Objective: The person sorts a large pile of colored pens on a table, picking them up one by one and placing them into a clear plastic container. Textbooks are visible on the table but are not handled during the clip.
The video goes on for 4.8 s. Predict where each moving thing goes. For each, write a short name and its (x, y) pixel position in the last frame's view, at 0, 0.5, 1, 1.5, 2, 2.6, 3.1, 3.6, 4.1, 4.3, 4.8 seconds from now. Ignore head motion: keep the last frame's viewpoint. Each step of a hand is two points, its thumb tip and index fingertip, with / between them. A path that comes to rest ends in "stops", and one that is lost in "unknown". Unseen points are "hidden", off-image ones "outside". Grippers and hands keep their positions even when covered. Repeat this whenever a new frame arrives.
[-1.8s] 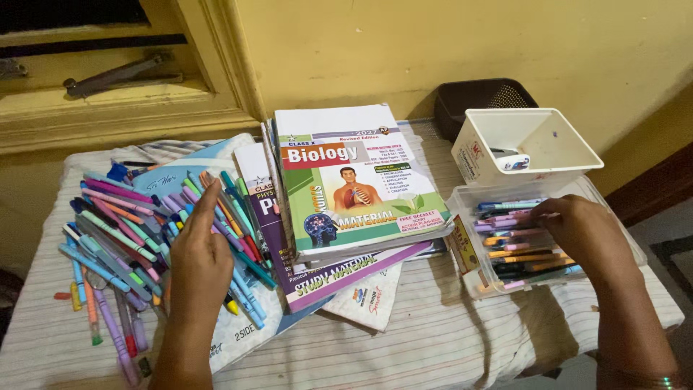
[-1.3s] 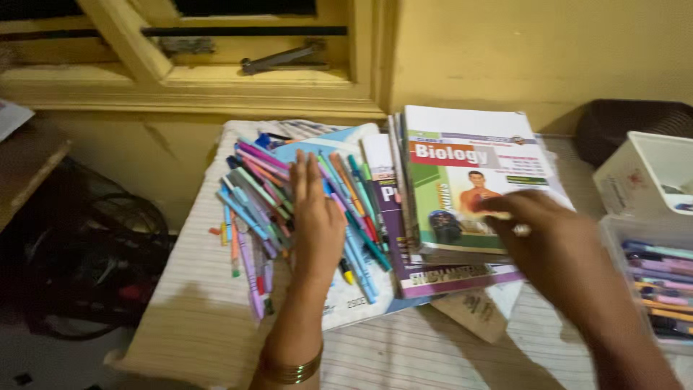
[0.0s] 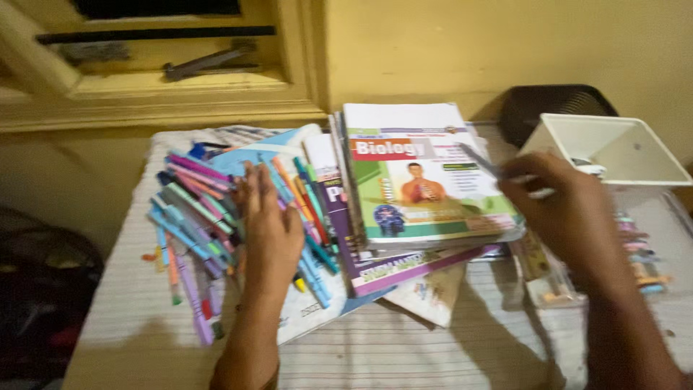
gray pen: (482, 163) (610, 255) hidden hidden hidden hidden hidden hidden hidden hidden hidden
purple pen with dark tip: hidden hidden hidden (282, 197) (278, 189) (648, 166) (606, 257) (589, 251) hidden hidden hidden
left hand: (289, 205)/(260, 165) (297, 207)/(270, 169) (291, 205)/(268, 166) (259, 197)/(227, 166) (263, 199)/(232, 165) (275, 201)/(250, 166) (274, 202)/(251, 168) (272, 201)/(250, 168) (274, 202)/(244, 168) (269, 206)/(245, 170) (268, 207)/(249, 170)
right hand: (506, 189)/(508, 175) (638, 258)/(640, 251) (621, 247)/(623, 230) (348, 217)/(341, 202) (296, 204)/(301, 197) (611, 189)/(601, 179) (642, 257)/(640, 246) (620, 227)/(611, 221) (536, 195)/(529, 186) (406, 207)/(404, 202) (281, 189)/(283, 168)

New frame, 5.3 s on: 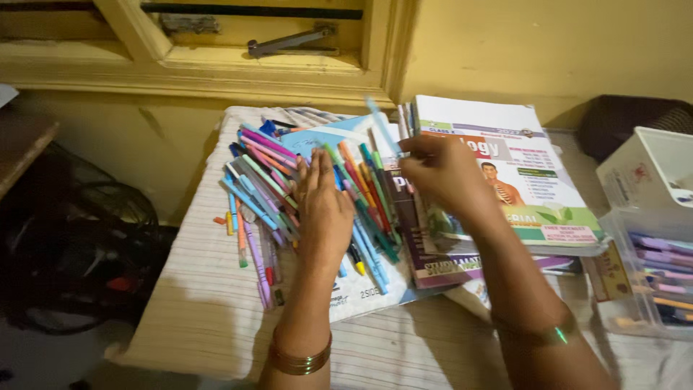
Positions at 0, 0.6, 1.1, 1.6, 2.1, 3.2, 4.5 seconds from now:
light blue pen: (387, 132) outside outside (674, 334) hidden hidden hidden
pen with pale green cap: (384, 184) (384, 184) (384, 184) (384, 184) (384, 184) (387, 168) (668, 296)
right hand: (406, 164)/(403, 154) outside outside outside (632, 251)/(632, 229) (400, 186)/(399, 170) outside

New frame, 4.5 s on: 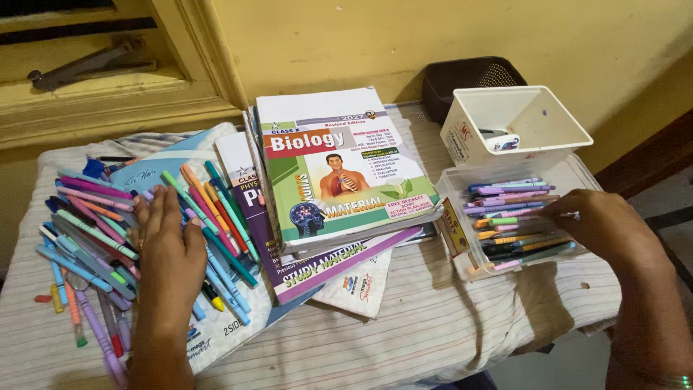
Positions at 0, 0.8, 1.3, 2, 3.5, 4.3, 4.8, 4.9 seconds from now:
gray pen with mint green cap: (186, 199) (186, 199) (194, 191) (177, 195) (520, 231) (523, 235) hidden hidden
teal and lavender pens: (221, 248) (221, 248) (218, 235) (213, 215) (225, 212) (269, 252) (484, 185) (541, 172)
left hand: (193, 222)/(169, 189) (196, 218)/(174, 190) (192, 224)/(174, 187) (230, 214)/(252, 208) (178, 211)/(214, 207) (261, 236)/(297, 243) (257, 238)/(283, 225) (258, 238)/(283, 223)
right hand: (556, 222)/(548, 212) (265, 224)/(250, 213) (218, 213)/(223, 197) (233, 220)/(212, 188) (547, 231)/(536, 206) (329, 288)/(311, 251) (496, 221)/(502, 195) (545, 206)/(552, 187)

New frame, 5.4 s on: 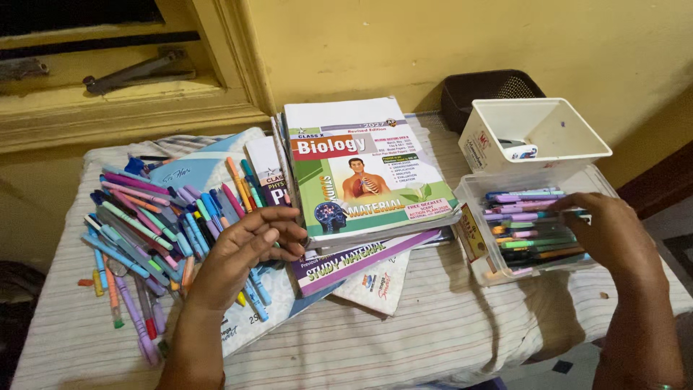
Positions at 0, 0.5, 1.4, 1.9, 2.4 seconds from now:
teal and lavender pens: (547, 214) (528, 209) hidden hidden hidden
left hand: (275, 232)/(296, 215) (175, 197)/(180, 182) (226, 219)/(230, 187) (227, 221)/(232, 188) (216, 209)/(183, 167)
right hand: (565, 219)/(556, 204) (416, 201)/(416, 191) (256, 232)/(255, 226) (245, 230)/(245, 214) (242, 227)/(231, 208)

